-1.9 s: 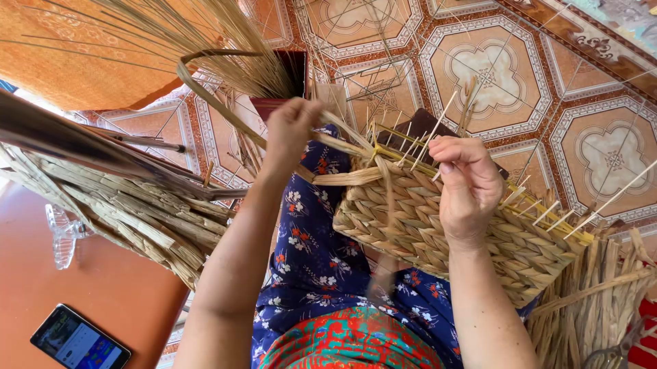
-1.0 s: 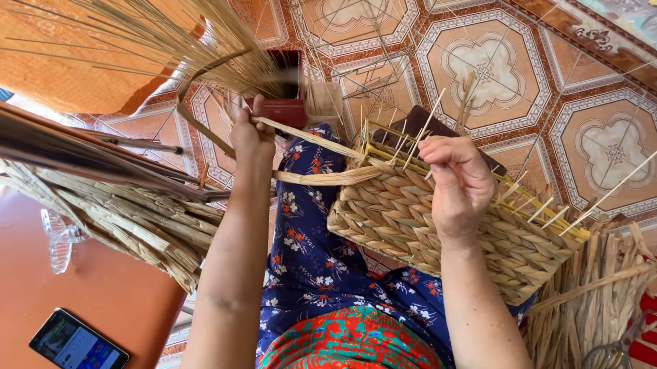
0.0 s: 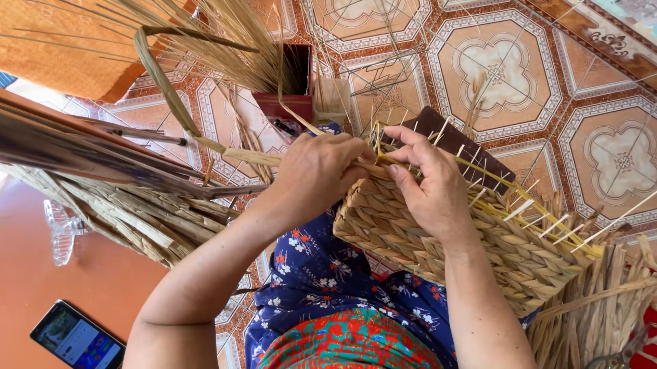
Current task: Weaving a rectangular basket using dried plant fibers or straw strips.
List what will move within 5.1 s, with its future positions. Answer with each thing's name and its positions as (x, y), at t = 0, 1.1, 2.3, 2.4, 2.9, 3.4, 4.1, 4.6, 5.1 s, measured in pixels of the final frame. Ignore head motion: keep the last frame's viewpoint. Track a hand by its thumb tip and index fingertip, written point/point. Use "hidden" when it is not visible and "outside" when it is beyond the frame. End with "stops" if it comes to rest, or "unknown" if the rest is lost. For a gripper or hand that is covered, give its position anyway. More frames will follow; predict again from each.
woven basket with yellow wire frame: (450, 223) (446, 296) (467, 297) (467, 296) (489, 319) (488, 319) (488, 317) (481, 306) (486, 307)
long dried fiber strip: (298, 116) (453, 295) (385, 191) (380, 204) (393, 246) (393, 250) (410, 259) (435, 284) (403, 307)
long dried fiber strip: (200, 138) outside outside outside outside (377, 368) (402, 267) outside outside
left hand: (369, 170)/(363, 160) (390, 195)/(397, 160) outside/(497, 362) (506, 338)/(521, 320) (497, 341)/(504, 322) outside/(469, 358) (474, 365)/(512, 349) (474, 345)/(463, 316) outside/(544, 356)
right hand: (388, 166)/(391, 133) (578, 338)/(595, 342) (538, 337)/(560, 342) (539, 338)/(559, 345) (536, 360)/(556, 357) outside/(596, 364) (527, 334)/(544, 333) (520, 331)/(540, 340) (516, 355)/(536, 338)

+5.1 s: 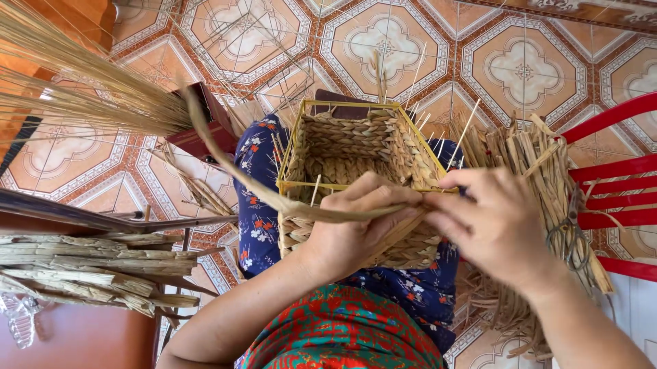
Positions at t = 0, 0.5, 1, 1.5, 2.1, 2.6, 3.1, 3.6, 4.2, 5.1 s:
woven basket with yellow wire frame: (361, 182) (366, 185) (367, 181) (367, 184) (368, 184) (366, 182) (365, 185) (366, 209) (373, 195) (371, 193)
long dried fiber strip: (282, 205) (303, 277) (338, 294) (378, 270) (369, 192) (325, 204) (300, 276) (321, 190) (481, 214) (451, 276)
long dried fiber strip: (395, 236) (428, 215) (426, 215) (266, 276) (345, 262) (345, 262) (345, 262) (345, 262) (292, 271) (261, 232)
left hand: (413, 216)/(414, 196) (417, 223)/(425, 200) (423, 224)/(425, 210) (417, 228)/(422, 209) (377, 220)/(364, 194) (238, 279)/(230, 280) (61, 363)/(78, 368) (137, 182)/(163, 150) (408, 233)/(398, 215) (392, 221)/(401, 206)
right hand: (429, 223)/(435, 201) (417, 195)/(414, 199) (423, 175)/(397, 186) (421, 158)/(411, 165) (390, 194)/(388, 196) (486, 171)/(494, 131) (420, 198)/(444, 152) (374, 240)/(399, 169) (601, 238)/(566, 236) outside/(498, 358)

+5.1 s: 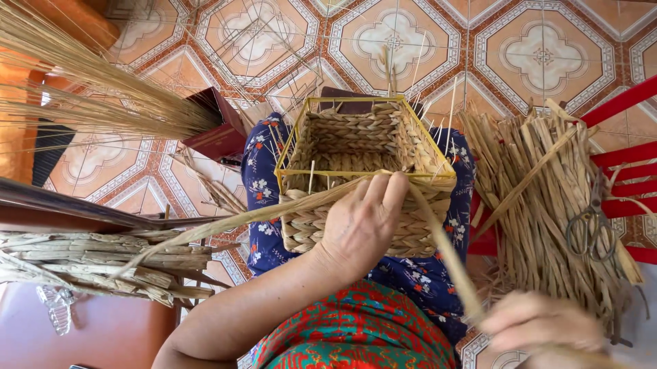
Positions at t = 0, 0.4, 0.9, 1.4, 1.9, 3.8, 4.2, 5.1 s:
woven basket with yellow wire frame: (364, 177) (370, 171) (365, 162) (364, 159) (364, 162) (362, 164) (358, 165) (349, 168)
long dried fiber strip: (452, 261) (456, 275) (487, 263) (520, 246) (532, 243) (499, 270) (502, 252) (538, 253)
long dried fiber strip: (257, 214) (273, 195) (266, 204) (415, 85) (451, 59) (410, 112) (467, 175) (457, 260)
left hand: (389, 205)/(396, 190) (388, 220)/(417, 171) (389, 216)/(413, 163) (386, 206)/(406, 163) (401, 216)/(427, 176) (414, 208)/(417, 191) (415, 206)/(409, 182) (405, 210)/(420, 172)
right hand: (526, 353)/(501, 342) (491, 121)/(474, 112) (415, 187)/(404, 181) (421, 65)/(436, 66) (481, 41)/(468, 55) (437, 199)/(435, 187) (652, 186)/(640, 183) unknown

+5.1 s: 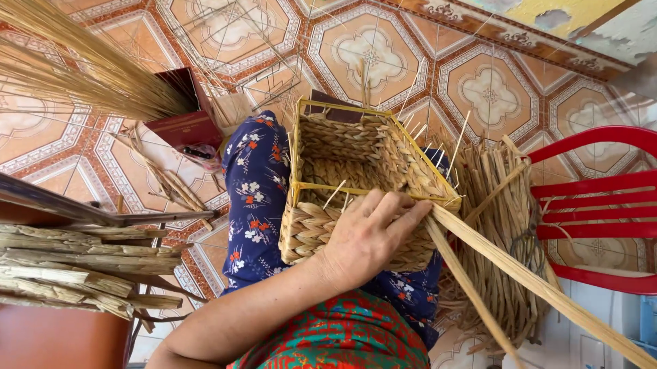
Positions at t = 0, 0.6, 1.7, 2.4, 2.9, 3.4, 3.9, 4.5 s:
woven basket with yellow wire frame: (361, 187) (372, 194) (370, 192) (370, 187) (365, 184) stops
long dried fiber strip: (534, 285) (493, 264) (446, 223) (460, 211) (500, 226) (535, 257) (539, 273) (519, 277)
long dried fiber strip: (472, 292) (467, 305) (448, 255) (445, 230) (469, 264) (499, 304) (519, 310) (494, 305)
left hand: (405, 231)/(427, 197) (426, 232)/(435, 222) (441, 213)/(451, 210) (446, 229)/(455, 216) (423, 228)/(446, 211) (424, 252)/(445, 229) (420, 260)/(437, 236) (420, 255)/(436, 232)

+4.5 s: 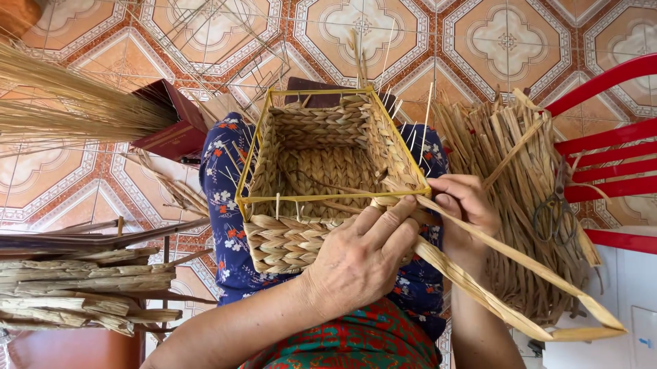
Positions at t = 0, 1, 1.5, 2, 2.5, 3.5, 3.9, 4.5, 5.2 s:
long dried fiber strip: (518, 258) (508, 271) (443, 273) (441, 174) (465, 175) (497, 183) (525, 183) (469, 163) (438, 177)
long dried fiber strip: (483, 295) (465, 300) (422, 294) (433, 248) (444, 242) (443, 247) (429, 232) hidden hidden
metal scissors: (555, 207) (555, 207) (555, 207) (555, 207) (555, 207) (555, 207) (555, 207) (555, 207) (566, 217)
left hand: (401, 248)/(413, 221) (403, 250)/(401, 238) (408, 258)/(405, 239) (419, 273)/(409, 243) (419, 232)/(415, 219) (404, 216)/(411, 195) (404, 207)/(420, 189) (438, 191)/(417, 189) (412, 173)/(409, 162)
right hand: (437, 193)/(435, 182) (436, 192)/(422, 187) (435, 179)/(433, 180) (466, 150)/(470, 155) (503, 156)/(510, 163) (590, 177)/(594, 177) (442, 247)/(438, 235) (460, 166)/(460, 151) (568, 229)/(584, 220)

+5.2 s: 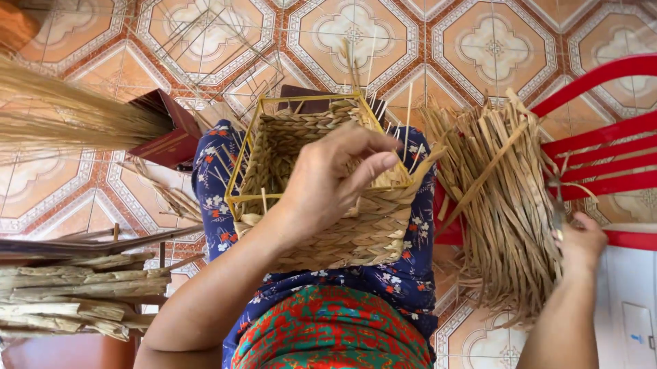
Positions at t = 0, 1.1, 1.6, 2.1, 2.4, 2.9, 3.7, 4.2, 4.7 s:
woven basket with yellow wire frame: (320, 184) (320, 184) (320, 184) (321, 182) (323, 175) (320, 179) (319, 177) (316, 180) (279, 195)
long dried fiber strip: (429, 162) (429, 162) (429, 162) (429, 162) (429, 162) (429, 162) (429, 175) (421, 187) (319, 70)
long dried fiber strip: hidden hidden hidden hidden (425, 161) (425, 161) (428, 160) (427, 161) (350, 103)
metal scissors: (557, 210) (429, 199) (454, 195) (395, 254) (388, 250) (396, 263) (483, 225) (532, 204) (532, 204)
left hand: (393, 167)/(390, 157) (329, 171)/(326, 162) (324, 165)/(325, 151) (378, 183)/(395, 183) (382, 180)/(399, 184) (394, 186)/(391, 183) (398, 185)/(415, 159) (413, 193)/(415, 166) (295, 145)/(290, 124)
right hand: (560, 222)/(576, 212) (435, 248)/(434, 187) (446, 234)/(449, 184) (415, 248)/(395, 230) (407, 242)/(389, 226) (400, 250)/(408, 227) (512, 180)/(524, 164) (438, 178)/(439, 170) (458, 153)/(452, 143)

